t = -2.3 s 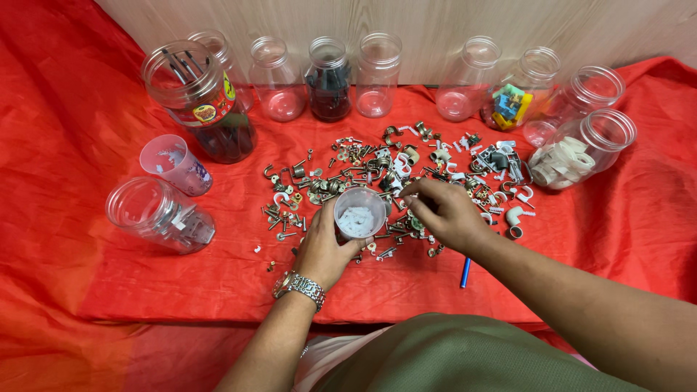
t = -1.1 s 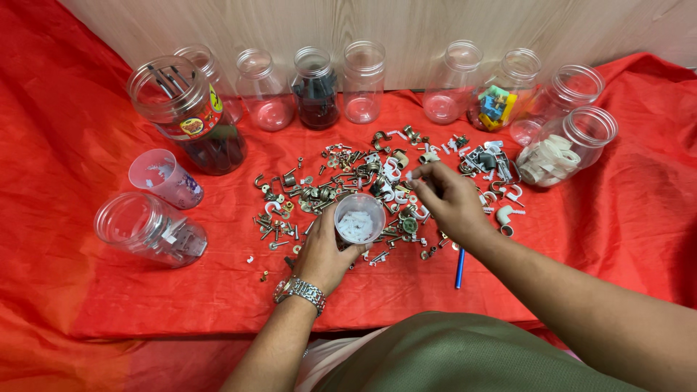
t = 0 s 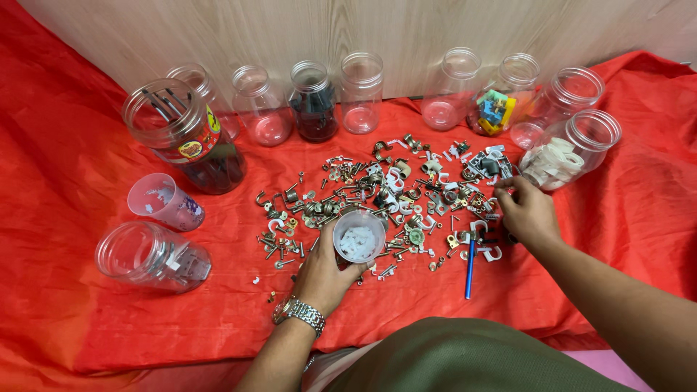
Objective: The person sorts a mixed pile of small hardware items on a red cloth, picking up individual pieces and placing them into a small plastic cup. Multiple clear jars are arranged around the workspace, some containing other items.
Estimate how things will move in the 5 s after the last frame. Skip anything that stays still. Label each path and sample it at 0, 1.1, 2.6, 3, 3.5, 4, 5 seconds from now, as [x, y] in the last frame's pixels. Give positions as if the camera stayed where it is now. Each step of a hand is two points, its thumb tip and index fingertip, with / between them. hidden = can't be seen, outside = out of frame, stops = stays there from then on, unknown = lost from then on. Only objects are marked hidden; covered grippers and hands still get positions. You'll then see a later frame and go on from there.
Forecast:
small clear plastic cup of white plugs: [358, 237] [359, 215] [355, 215] [357, 215] [358, 213] [362, 213] [365, 216]
white plastic wall plug: hidden hidden hidden [398, 186] [383, 196] hidden hidden
left hand: [372, 263]/[343, 221] [371, 240]/[342, 202] [367, 240]/[340, 203] [370, 239]/[342, 199] stops
right hand: [501, 192]/[500, 189] [496, 223]/[497, 208] [478, 215]/[479, 212] [409, 189]/[412, 182] [387, 204]/[382, 195] [435, 166]/[434, 157] [434, 157]/[435, 151]

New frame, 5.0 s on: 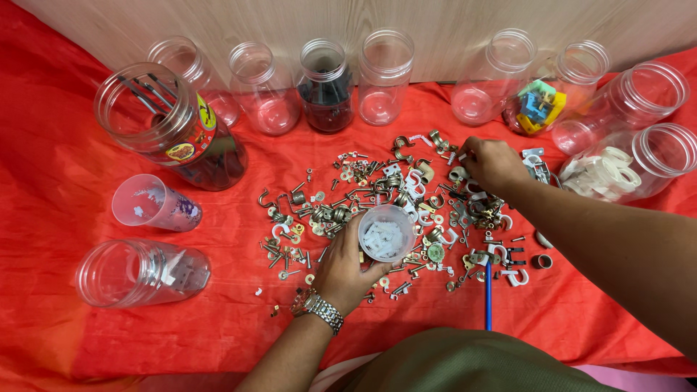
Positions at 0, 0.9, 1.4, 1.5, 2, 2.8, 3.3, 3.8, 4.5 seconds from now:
right hand: [464, 161]/[466, 153] [449, 161]/[451, 149] [457, 166]/[458, 159] [459, 167]/[460, 162] [429, 204]/[425, 196] [440, 200]/[432, 186] [490, 161]/[490, 138] [481, 160]/[485, 149] [479, 150]/[485, 166]

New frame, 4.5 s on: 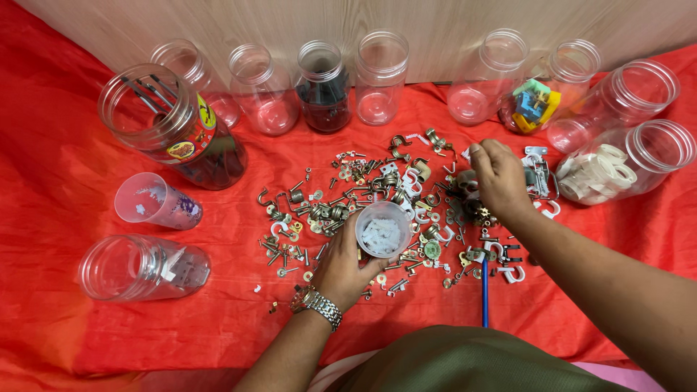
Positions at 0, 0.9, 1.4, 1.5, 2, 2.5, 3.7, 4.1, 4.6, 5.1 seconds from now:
small clear plastic cup of white plugs: [382, 231] [383, 232] [385, 231] [386, 231] [380, 232] [380, 232] [386, 230] [387, 230] [381, 234] [382, 248]
white plastic wall plug: [424, 139] [424, 139] [424, 139] [424, 139] [422, 140] [430, 141] [436, 131] [432, 143] hidden hidden
white plastic wall plug: [466, 154] [404, 208] hidden hidden hidden hidden hidden hidden hidden hidden
left hand: [390, 260]/[365, 212] [397, 261]/[368, 212] [395, 260]/[367, 212] [393, 260]/[367, 212] [389, 260]/[363, 210] [389, 261]/[363, 210] [389, 261]/[369, 209] [394, 259]/[371, 210] [395, 263]/[368, 215] [386, 278]/[364, 225]
right hand: [472, 147]/[478, 163] [400, 239]/[399, 222] [405, 209]/[393, 201] [413, 181]/[403, 174] [437, 158]/[421, 134] [434, 152]/[436, 139] [439, 138]/[445, 133] [432, 151]/[436, 157] [409, 255]/[408, 244] [410, 268]/[396, 247]

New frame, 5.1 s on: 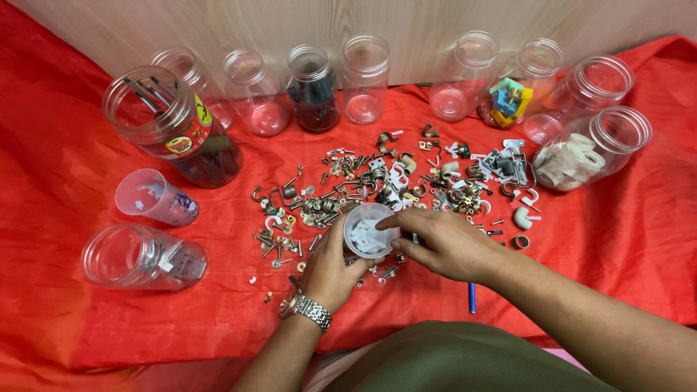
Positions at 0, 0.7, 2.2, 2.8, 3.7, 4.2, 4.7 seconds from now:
small clear plastic cup of white plugs: [370, 231] [378, 257] [361, 269] [368, 255] [377, 248] stops
left hand: [375, 259]/[352, 210] [381, 284]/[359, 235] [371, 296]/[345, 246] [383, 285]/[349, 238] [389, 278]/[358, 228] stops
right hand: [396, 244]/[382, 227] [488, 199]/[482, 172] [488, 188]/[498, 182] [452, 175]/[457, 169] [390, 233]/[386, 218] [463, 268]/[469, 260] [448, 269]/[446, 263]

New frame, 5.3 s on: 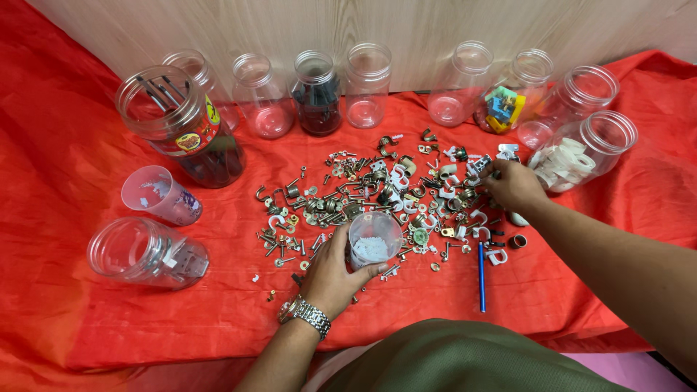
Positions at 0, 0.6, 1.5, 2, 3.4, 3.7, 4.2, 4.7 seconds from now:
small clear plastic cup of white plugs: [374, 240] [390, 230] [392, 238] [393, 238] [394, 238] [391, 236] [383, 228] [382, 228]
silver metal hinge: hidden hidden hidden hidden [476, 158] [453, 151] [477, 159] hidden
left hand: [386, 269]/[357, 223] [401, 257]/[374, 216] [401, 267]/[377, 222] [403, 268]/[377, 223] [402, 266]/[381, 224] [401, 266]/[377, 221] [393, 256]/[363, 213] [393, 256]/[364, 214]
right hand: [484, 181]/[485, 180] [476, 183]/[477, 172] [473, 185]/[474, 173] [470, 182]/[477, 171] [408, 214]/[398, 219] [458, 152]/[453, 153] [482, 179]/[482, 167] [466, 177]/[459, 164]

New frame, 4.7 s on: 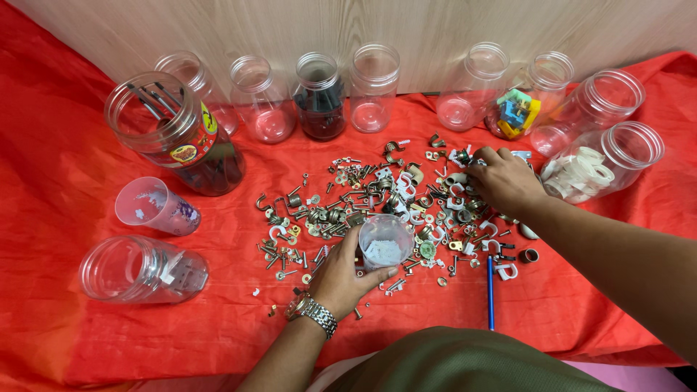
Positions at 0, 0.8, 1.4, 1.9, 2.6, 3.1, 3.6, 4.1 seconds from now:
small clear plastic cup of white plugs: [384, 242] [359, 209] [347, 186] [361, 196] [366, 207] [368, 210] [372, 213] [375, 214]
left hand: [396, 272]/[367, 227] [371, 237]/[338, 190] [359, 212]/[326, 171] [369, 224]/[341, 178] [375, 235]/[349, 187] [368, 238]/[350, 190] [371, 241]/[355, 191] [371, 243]/[357, 192]
right hand: [473, 185]/[465, 171] [471, 185]/[465, 169] [470, 177]/[472, 163] [399, 187]/[395, 178] [425, 189]/[412, 183] [480, 186]/[472, 173] [461, 180]/[460, 161] [467, 173]/[461, 153]

